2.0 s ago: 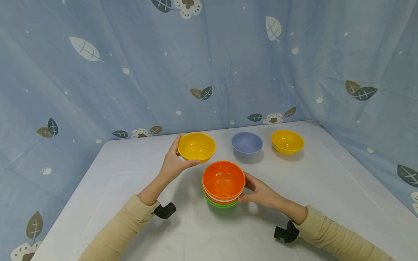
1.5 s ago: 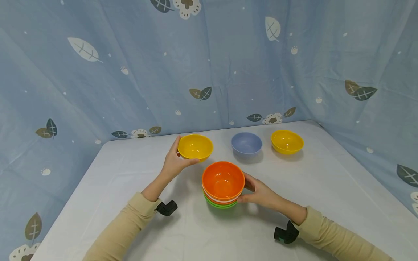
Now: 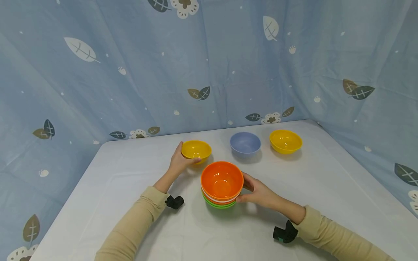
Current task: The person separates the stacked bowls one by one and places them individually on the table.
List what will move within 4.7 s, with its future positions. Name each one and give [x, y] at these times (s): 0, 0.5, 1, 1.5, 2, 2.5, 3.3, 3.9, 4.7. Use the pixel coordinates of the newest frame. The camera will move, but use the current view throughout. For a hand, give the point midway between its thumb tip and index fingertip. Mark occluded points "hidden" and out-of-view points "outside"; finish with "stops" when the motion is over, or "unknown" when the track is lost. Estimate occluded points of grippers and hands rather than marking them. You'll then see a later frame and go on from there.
left hand: [188, 150] [187, 153] [188, 151] [188, 151] [185, 151] [181, 151] [182, 155] [197, 169] [213, 179]

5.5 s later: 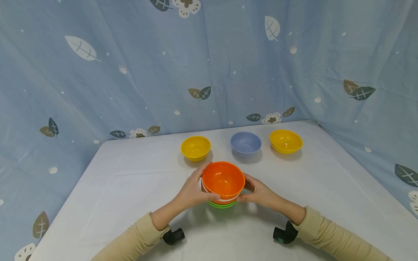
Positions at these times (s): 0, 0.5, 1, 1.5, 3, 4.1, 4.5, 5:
orange bowl: [223, 180] [223, 180] [223, 180] [220, 170] [188, 149] [168, 147] [164, 149] [159, 150]
left hand: [215, 179] [215, 179] [216, 178] [211, 169] [179, 150] [159, 147] [154, 148] [149, 149]

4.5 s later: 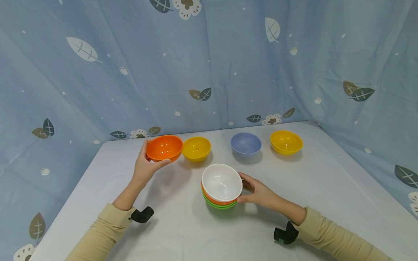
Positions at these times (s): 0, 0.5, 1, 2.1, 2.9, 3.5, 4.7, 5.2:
orange bowl: [164, 149] [160, 151] [155, 152] [154, 157] [154, 155] hidden [153, 155] [153, 155]
left hand: [155, 149] [150, 150] [144, 151] [144, 155] [144, 157] unknown

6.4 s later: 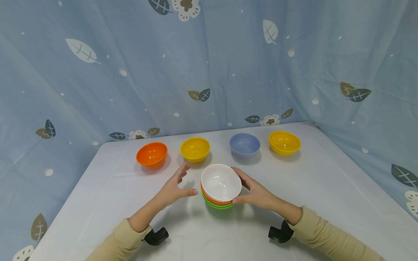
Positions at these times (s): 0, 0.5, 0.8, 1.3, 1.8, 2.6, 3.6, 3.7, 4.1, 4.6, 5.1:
white bowl: [221, 183] [221, 183] [221, 183] [221, 183] [222, 183] [230, 175] [251, 166] [253, 166] [262, 164] [273, 165] [282, 165]
left hand: [191, 178] [204, 184] [208, 186] stops
right hand: [230, 184] [228, 185] [228, 184] [227, 184] [229, 183] [238, 174] [260, 166] [262, 166] [271, 165] [283, 166] [292, 167]

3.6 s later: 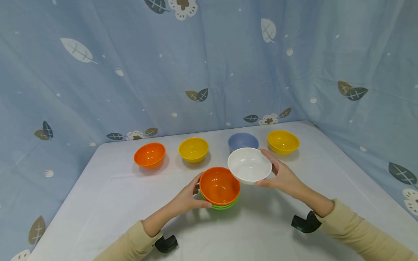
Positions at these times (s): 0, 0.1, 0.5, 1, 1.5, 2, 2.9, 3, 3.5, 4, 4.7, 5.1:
white bowl: [250, 166] [251, 166] [261, 163] [272, 165] [280, 165] [287, 167] [298, 171] [297, 172] [299, 174] stops
right hand: [258, 166] [261, 166] [270, 164] [281, 166] [290, 167] [297, 168] [307, 173] [307, 174] [309, 175] [311, 177] [312, 176] [312, 173]

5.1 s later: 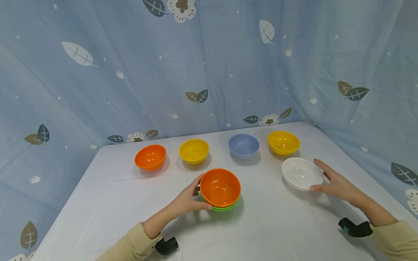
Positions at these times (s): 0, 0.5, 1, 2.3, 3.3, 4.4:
right hand: [313, 174] [307, 168] [293, 167] [251, 177] [229, 187] [224, 188]

